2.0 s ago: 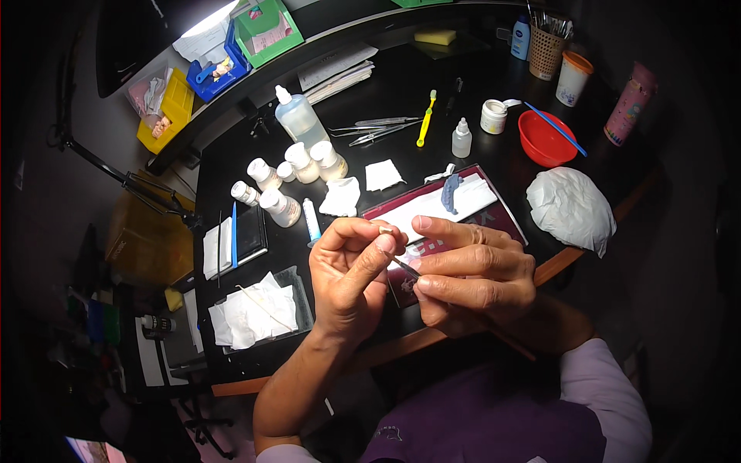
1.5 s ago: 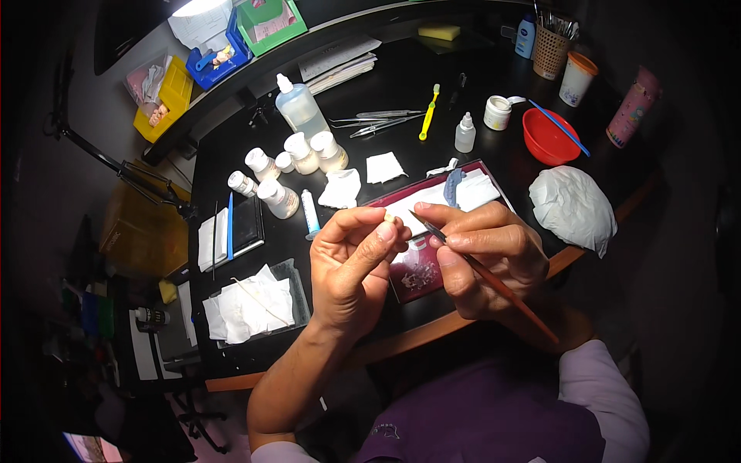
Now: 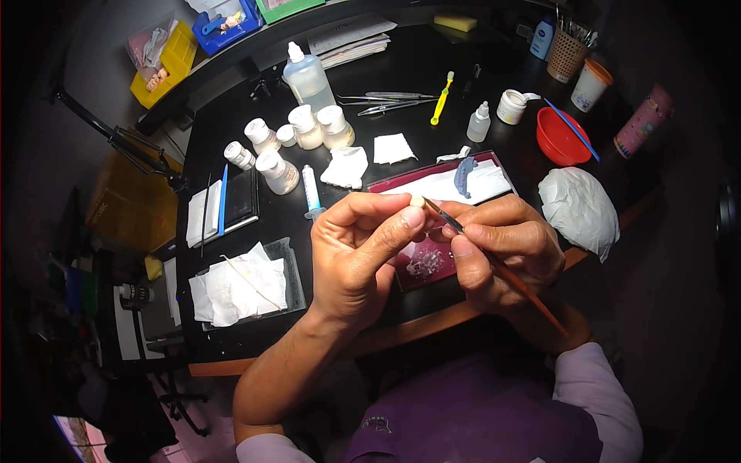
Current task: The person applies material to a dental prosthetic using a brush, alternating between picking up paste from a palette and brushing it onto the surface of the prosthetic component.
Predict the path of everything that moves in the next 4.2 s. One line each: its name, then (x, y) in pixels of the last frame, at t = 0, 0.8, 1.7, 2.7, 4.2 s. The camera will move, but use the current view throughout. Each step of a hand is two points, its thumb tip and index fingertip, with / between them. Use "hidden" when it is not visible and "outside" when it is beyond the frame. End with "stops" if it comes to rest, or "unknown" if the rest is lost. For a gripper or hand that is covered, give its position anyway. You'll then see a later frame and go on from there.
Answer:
fine brush with orange-brown handle: (500, 269) (501, 268) (501, 274) (499, 274) (594, 217)
left hand: (404, 221)/(402, 197) (405, 225)/(403, 201) (403, 222)/(402, 194) (405, 222)/(401, 195) (417, 213)/(405, 193)
right hand: (454, 238)/(470, 228) (455, 240)/(471, 229) (462, 239)/(472, 232) (453, 242)/(471, 234) (556, 189)/(568, 184)

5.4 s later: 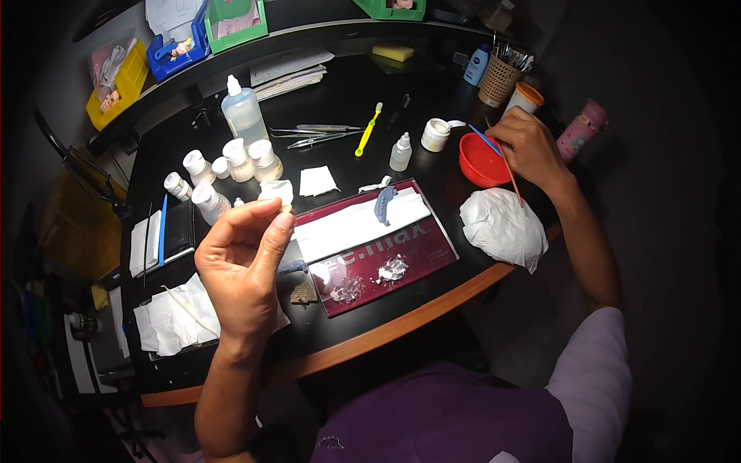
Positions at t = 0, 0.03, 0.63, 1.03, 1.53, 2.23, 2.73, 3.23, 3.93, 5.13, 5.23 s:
small ivory dental crown: (286, 208) (290, 208) (286, 199) (285, 199) (284, 201) (127, 180) (146, 180) (177, 182) (221, 222) (287, 232) (282, 226)
fine brush with orange-brown handle: (506, 163) (508, 165) (505, 193) (508, 197) (510, 190) hidden hidden hidden (503, 177) stops
curved metal locking tweezers: (320, 140) (320, 140) (320, 140) (320, 140) (320, 140) (320, 140) (320, 140) (310, 133) (349, 199) (392, 233) (382, 233)
left hand: (289, 220)/(280, 203) (288, 220)/(280, 203) (276, 214)/(281, 195) (277, 214)/(278, 196) (278, 215)/(274, 195) (126, 199)/(122, 180) (142, 192)/(141, 177) (176, 195)/(172, 180) (224, 248)/(210, 224) (283, 252)/(276, 236) (270, 247)/(268, 228)
right hand: (500, 142)/(494, 136) (502, 141)/(496, 135) (487, 156)/(484, 152) (487, 158)/(483, 153) (490, 151)/(496, 152) (431, 175)/(428, 165) (359, 125)/(355, 120) (336, 128)/(335, 127) (285, 254)/(288, 234) (304, 240)/(302, 222) (303, 248)/(306, 221)

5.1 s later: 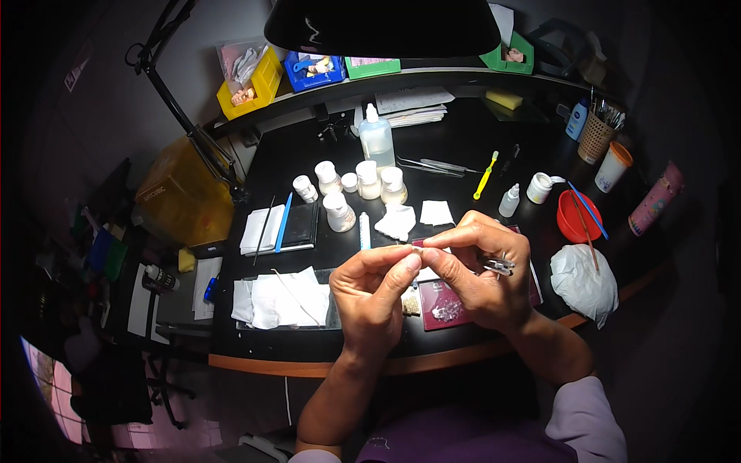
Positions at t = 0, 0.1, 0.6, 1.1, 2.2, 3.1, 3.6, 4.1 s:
small ivory dental crown: (417, 250) (412, 244) (402, 233) (408, 237) (393, 240) (414, 255) stops
curved metal locking tweezers: (499, 266) (491, 265) (435, 306) (462, 257) (463, 264) (470, 263) stops
left hand: (409, 265)/(407, 252) (398, 259)/(400, 244) (388, 245)/(388, 234) (392, 248)/(394, 236) (380, 256)/(380, 242) (398, 269)/(400, 256) (403, 266)/(406, 257) (403, 267)/(405, 253)
right hand: (429, 259)/(431, 245) (426, 265)/(434, 245) (429, 317)/(431, 309) (454, 265)/(461, 261) (449, 267)/(461, 263) (457, 270)/(469, 262) (461, 271)/(476, 253) (464, 270)/(475, 251)

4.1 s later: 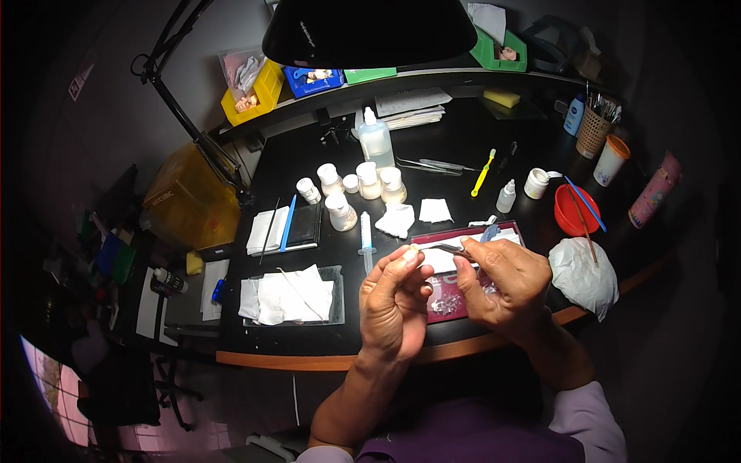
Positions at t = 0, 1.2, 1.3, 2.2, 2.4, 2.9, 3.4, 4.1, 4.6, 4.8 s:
small ivory dental crown: (415, 247) (429, 246) (437, 242) (486, 219) (487, 205) (484, 201) (493, 206) (497, 217) (470, 237) (484, 234)
curved metal locking tweezers: (461, 251) (469, 253) (472, 252) (486, 261) (487, 248) (484, 245) (493, 248) (501, 265) (472, 285) (480, 281)
left hand: (400, 261)/(401, 248) (418, 263)/(416, 245) (430, 258)/(426, 241) (471, 272)/(463, 260) (474, 267)/(467, 254) (468, 265)/(465, 249) (471, 273)/(473, 255) (456, 280)/(452, 278) (475, 286)/(473, 271) (483, 280)/(484, 270)
right hand: (458, 263)/(467, 244) (467, 258)/(471, 248) (470, 257)/(473, 250) (498, 245)/(482, 268) (501, 238)/(482, 259) (498, 237)/(479, 257) (501, 246)/(482, 260) (508, 266)/(480, 286) (484, 273)/(460, 286) (493, 276)/(469, 288)

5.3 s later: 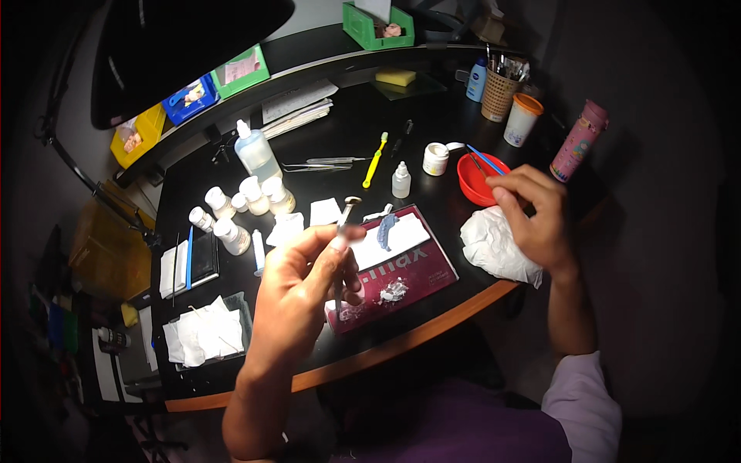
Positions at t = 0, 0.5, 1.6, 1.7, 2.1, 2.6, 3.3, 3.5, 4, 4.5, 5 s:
small ivory dental crown: (353, 200) (371, 225) (373, 231) (367, 238) (355, 248) (363, 274) (371, 290) (372, 290) (371, 297) stops
fine brush with orange-brown handle: (484, 172) (497, 198) (572, 214) (551, 201) (399, 297) (408, 221) (419, 230) (425, 228) (427, 234) stops
curved metal locking tweezers: (340, 241) (340, 245) (355, 228) (349, 234) (330, 243) (316, 261) (321, 272) stops
left hand: (340, 237)/(362, 240) (349, 247)/(348, 231) (342, 241)/(350, 220) (333, 244)/(344, 223) (329, 254)/(332, 228) (332, 277)/(341, 247) (340, 291)/(348, 267) (339, 294)/(349, 270) (341, 299)/(350, 273) stops
right hand: (503, 191)/(492, 184) (505, 192)/(488, 188) (581, 214)/(581, 207) (569, 199)/(547, 184) (380, 295)/(358, 292) (406, 240)/(389, 235) (406, 251)/(399, 252) (409, 253)/(400, 258) (411, 260)/(402, 267) stops

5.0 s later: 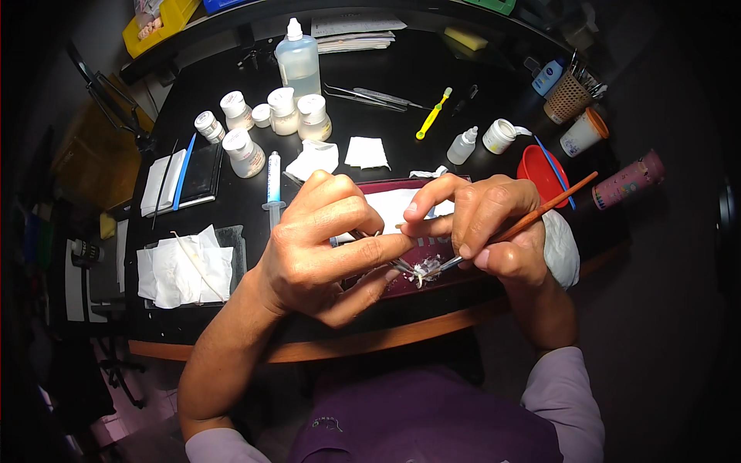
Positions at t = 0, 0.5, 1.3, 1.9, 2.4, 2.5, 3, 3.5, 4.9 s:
small ivory dental crown: (419, 281) (419, 282) (419, 284) (421, 285) (415, 290) (413, 291) (412, 294) (405, 286) (372, 245)
fine brush with orange-brown handle: (515, 228) (514, 229) (514, 228) (517, 222) (513, 236) (511, 238) (509, 243) (522, 229) (454, 304)
curved metal locking tweezers: (360, 235) (359, 236) (359, 237) (361, 238) (369, 246) (368, 249) (369, 252) (360, 243) (349, 218)
right hand: (480, 249)/(471, 254) (480, 249)/(468, 257) (481, 251)/(470, 257) (493, 236)/(483, 243) (477, 257)/(474, 263) (474, 259)/(471, 265) (467, 271)/(462, 269) (486, 241)/(479, 243) (412, 301)/(408, 292)

